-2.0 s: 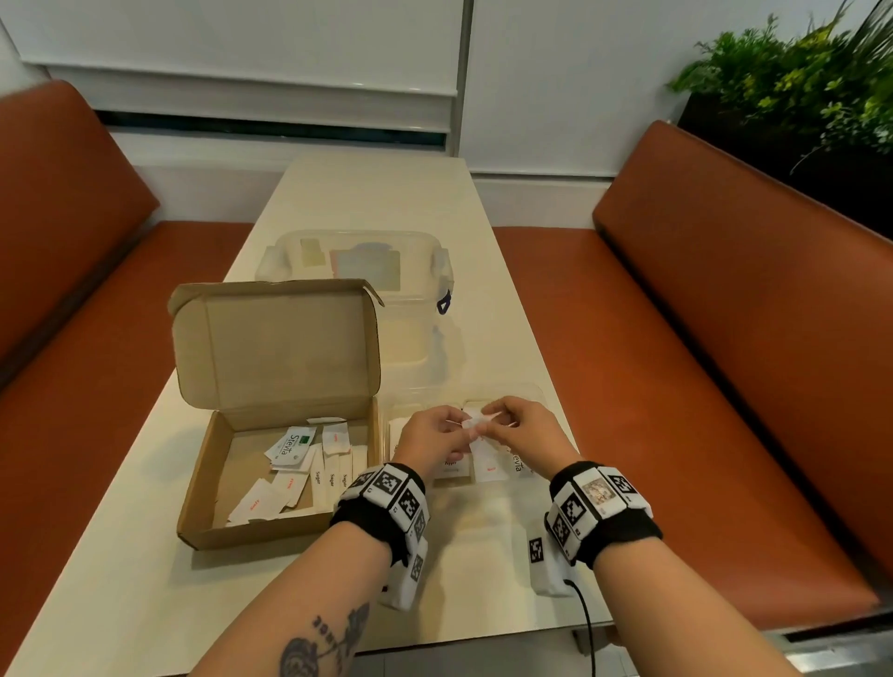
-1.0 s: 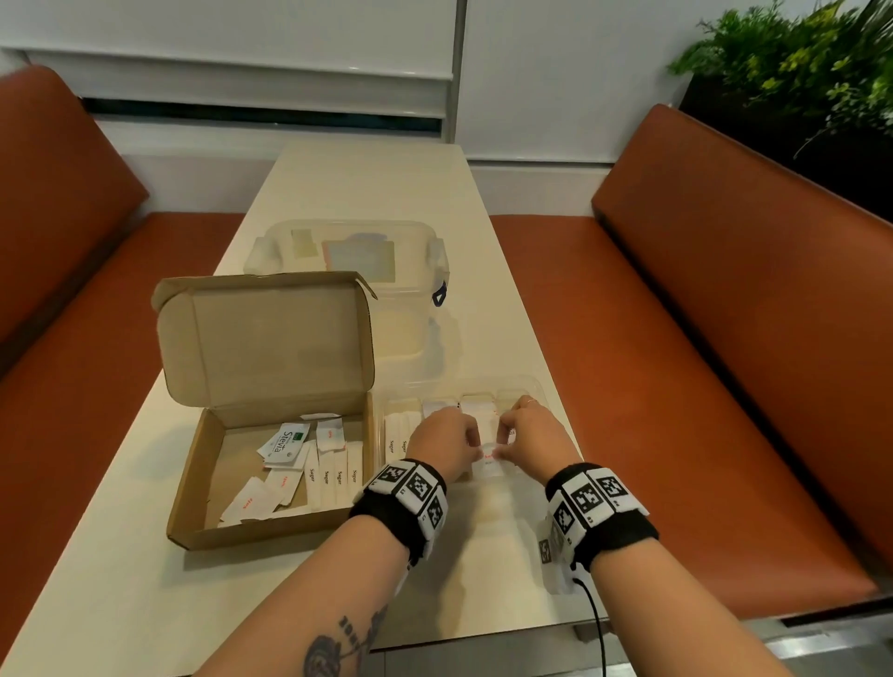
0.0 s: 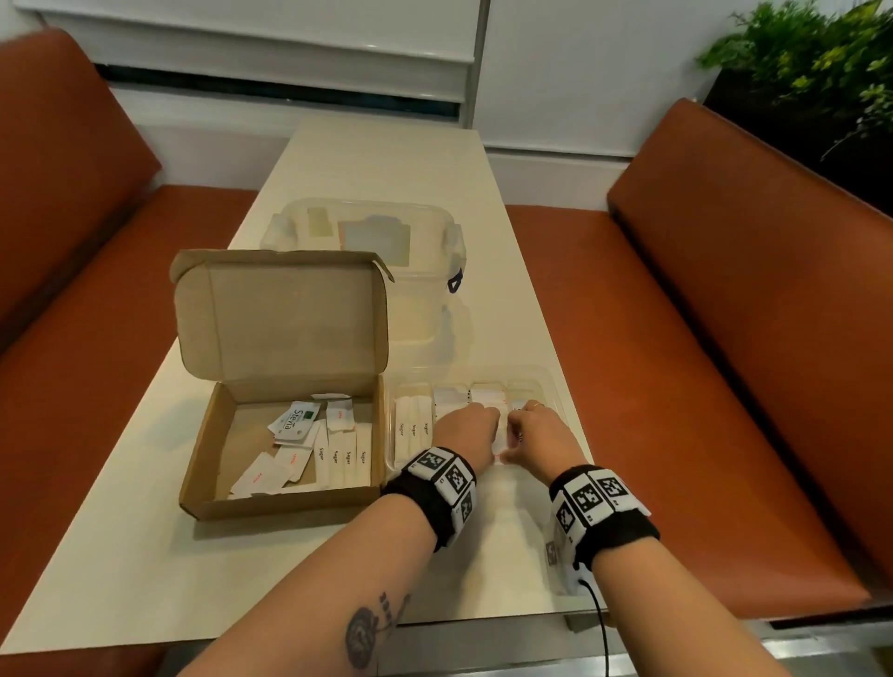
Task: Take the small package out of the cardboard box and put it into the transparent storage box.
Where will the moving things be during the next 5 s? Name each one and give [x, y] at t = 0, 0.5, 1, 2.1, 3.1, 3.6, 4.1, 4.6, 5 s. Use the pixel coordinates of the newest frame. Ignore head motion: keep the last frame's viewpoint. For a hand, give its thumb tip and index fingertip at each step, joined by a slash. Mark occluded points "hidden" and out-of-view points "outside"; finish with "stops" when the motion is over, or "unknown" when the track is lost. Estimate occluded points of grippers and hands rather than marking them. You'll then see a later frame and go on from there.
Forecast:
bunch of white stick packets: [339, 456] [339, 456] [339, 456] [321, 443] [341, 402] [367, 425] [399, 409] [393, 370] [383, 373]
white sugar stick packet: hidden hidden hidden hidden hidden [396, 425] [427, 385] stops
left hand: [492, 446]/[489, 431] [397, 387]/[380, 396] [293, 484]/[266, 467] [290, 440]/[283, 444] [326, 357]/[351, 376] [377, 408]/[386, 399] [412, 365]/[414, 388] [419, 379]/[409, 372] [408, 378]/[404, 376]
right hand: [499, 456]/[510, 445] [425, 405]/[441, 407] [335, 453]/[343, 439] [318, 446]/[328, 450] [321, 379]/[319, 383] [395, 386]/[379, 392] [429, 394]/[421, 382] [423, 399]/[437, 393] [438, 384]/[435, 380]

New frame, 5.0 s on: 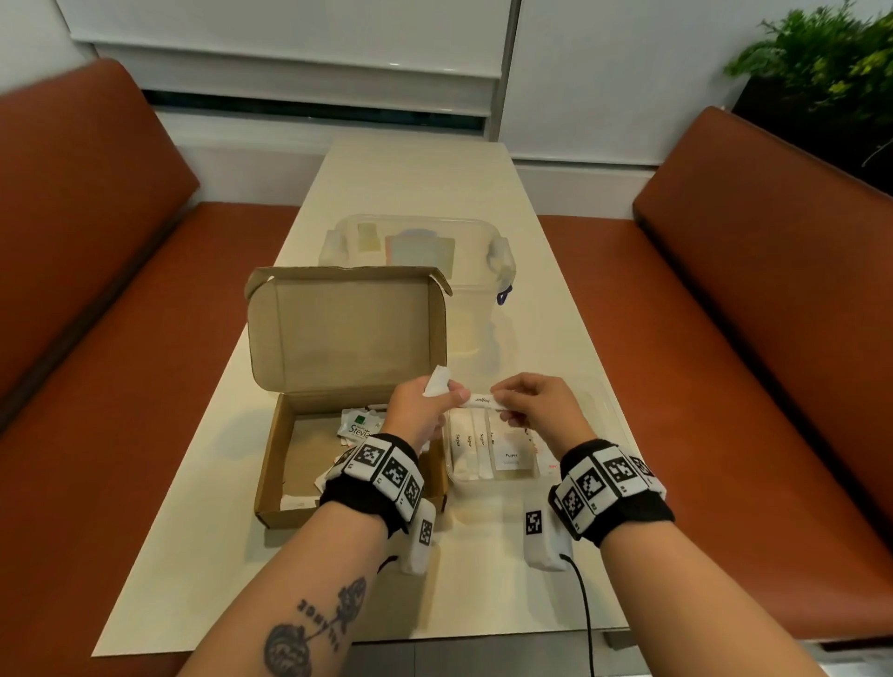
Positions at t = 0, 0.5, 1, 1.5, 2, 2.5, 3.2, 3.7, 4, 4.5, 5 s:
bunch of white stick packets: [437, 384] [444, 387] [443, 386] [437, 386] [434, 385] [427, 392] [426, 384] [421, 389] [419, 390] [435, 404] [443, 405]
white sugar stick packet: [481, 401] [479, 400] [467, 398] [469, 399] [471, 397] [481, 384] [473, 405] [469, 437] [471, 439] [478, 439] hidden
left hand: [466, 389]/[463, 387] [476, 403]/[467, 401] [473, 387]/[464, 395] [464, 383]/[462, 389] [461, 392]/[460, 387] [456, 384]/[454, 392] [449, 383]/[451, 386] [446, 390]/[446, 392] [443, 388]/[445, 394] [432, 371]/[453, 393] [449, 380]/[462, 391]
right hand: [496, 396]/[492, 391] [486, 390]/[486, 385] [473, 417]/[481, 396] [474, 422]/[482, 407] [490, 405]/[489, 399] [496, 369]/[500, 362] [488, 416]/[492, 417] [476, 440]/[475, 435] [464, 449]/[465, 415] [467, 458]/[466, 424] [465, 388]/[471, 409]

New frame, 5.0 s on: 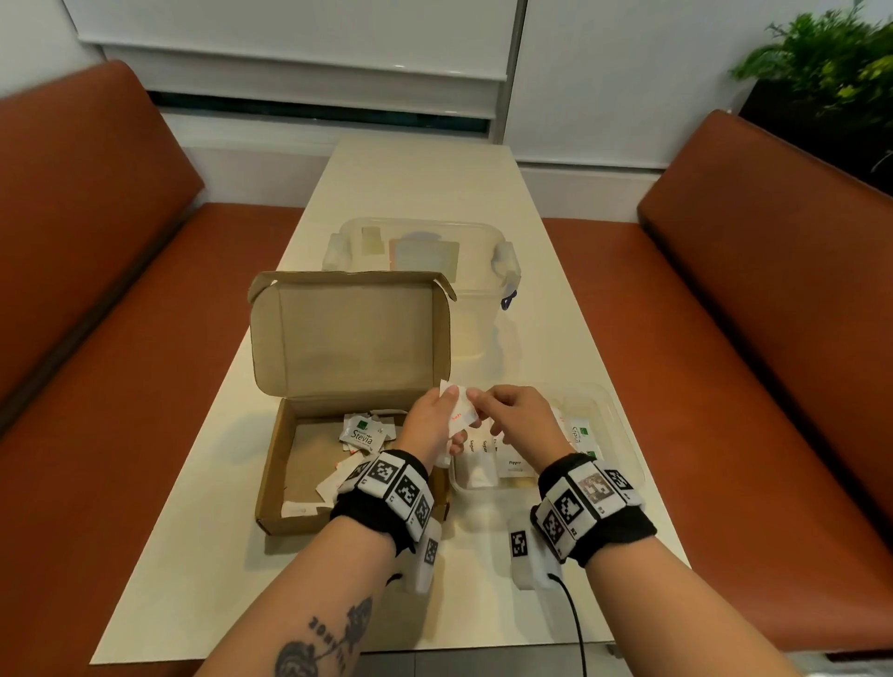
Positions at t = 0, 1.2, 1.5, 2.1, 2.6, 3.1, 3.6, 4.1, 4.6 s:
bunch of white stick packets: [446, 412] [494, 416] [493, 420] [489, 435] [458, 417] [412, 419] [419, 421] [450, 421] [486, 443]
small white sachet: [462, 410] [558, 464] [553, 468] [550, 467] hidden hidden hidden hidden hidden
white sugar stick packet: hidden hidden hidden hidden [474, 413] [468, 443] [466, 445] hidden hidden
left hand: [452, 386]/[465, 397] [505, 396]/[512, 413] [500, 397]/[509, 415] [488, 420]/[508, 416] [467, 396]/[473, 383] [415, 398]/[426, 385] [417, 393]/[434, 389] [446, 385]/[466, 383] [444, 421]/[440, 411]
right hand: [469, 394]/[474, 416] [553, 463]/[562, 461] [554, 476]/[568, 460] [542, 459]/[566, 451] [474, 423]/[488, 411] [467, 442]/[477, 440] [456, 456]/[464, 439] [450, 428]/[458, 415] [488, 445]/[494, 436]

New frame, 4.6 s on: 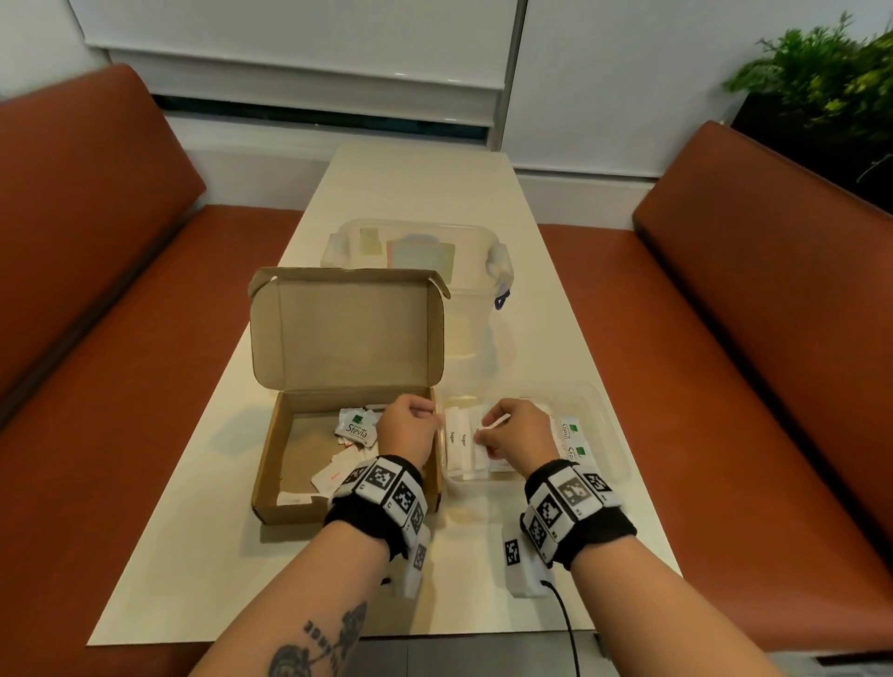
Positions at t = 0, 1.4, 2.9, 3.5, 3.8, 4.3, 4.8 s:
long white stick packet: hidden hidden [413, 411] [488, 422] [521, 421] [525, 419] [474, 434]
bunch of small white sachets: [336, 470] hidden [398, 406] [473, 414] [491, 414] [472, 401] [442, 394]
left hand: [438, 416]/[433, 406] [369, 393]/[373, 396] [395, 386]/[403, 388] [485, 412]/[485, 400] [499, 407]/[501, 400] [468, 396]/[470, 372] [431, 384]/[443, 381]
right hand: [479, 439]/[486, 430] [391, 447]/[395, 440] [390, 408]/[397, 408] [498, 396]/[491, 402] [533, 395]/[529, 403] [530, 398]/[528, 397] [474, 427]/[478, 427]

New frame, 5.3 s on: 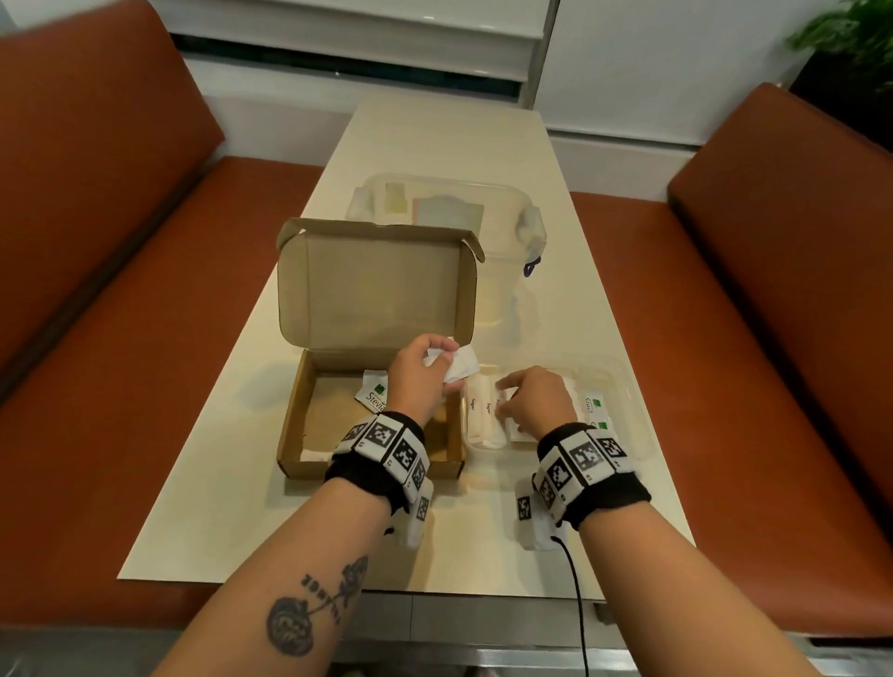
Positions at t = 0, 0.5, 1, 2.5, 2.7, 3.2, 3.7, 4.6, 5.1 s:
bunch of small white sachets: [456, 363] [465, 372] [499, 378] [539, 392] [528, 391] [519, 401] [528, 402] [542, 408] [528, 397]
white sachet with pink print: hidden hidden [522, 384] [569, 394] [578, 421] [569, 439] [564, 437] [571, 438] hidden
white sachet with pink print: hidden hidden hidden hidden hidden hidden hidden [568, 387] [571, 434]
left hand: [446, 351]/[457, 348] [458, 361]/[468, 354] [500, 373]/[508, 355] [553, 385]/[552, 388] [540, 375]/[546, 377] [529, 384]/[535, 382] [519, 388]/[546, 381] [554, 390]/[553, 394] [526, 379]/[537, 378]
right hand: [500, 410]/[496, 385] [491, 408]/[494, 382] [533, 377]/[534, 376] [562, 384]/[558, 375] [570, 414]/[581, 408] [570, 440]/[578, 433] [564, 431]/[576, 423] [571, 391]/[577, 379] [571, 434]/[578, 433]

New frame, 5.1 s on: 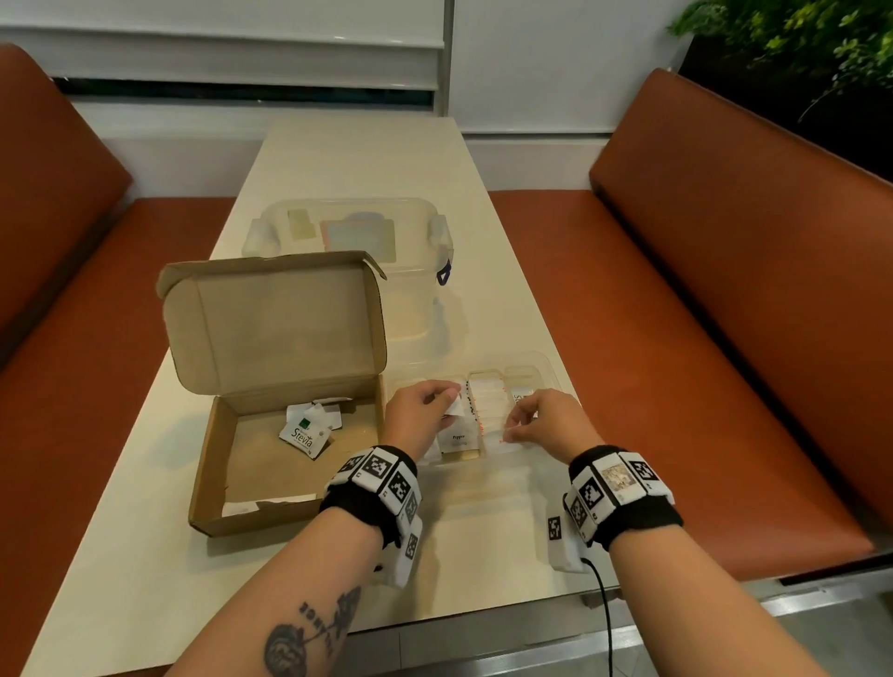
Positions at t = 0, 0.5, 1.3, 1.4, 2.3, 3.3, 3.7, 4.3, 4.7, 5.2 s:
bunch of small white sachets: [455, 406] [455, 409] [491, 392] [490, 394] [499, 438] [502, 437] hidden hidden hidden hidden
left hand: [452, 389]/[461, 386] [447, 394]/[466, 387] [488, 396]/[481, 391] [485, 396]/[480, 391] [494, 432]/[492, 431] [495, 442]/[495, 432] [475, 388]/[461, 400] [247, 385]/[258, 404] [247, 396]/[257, 412] [252, 396]/[263, 417]
right hand: [503, 436]/[508, 434] [490, 452]/[509, 433] [488, 396]/[502, 382] [492, 399]/[505, 387] [505, 433]/[500, 430] [504, 444]/[516, 432] [484, 414]/[491, 407] [254, 504]/[271, 491] [260, 509]/[263, 507] [270, 505]/[270, 497]

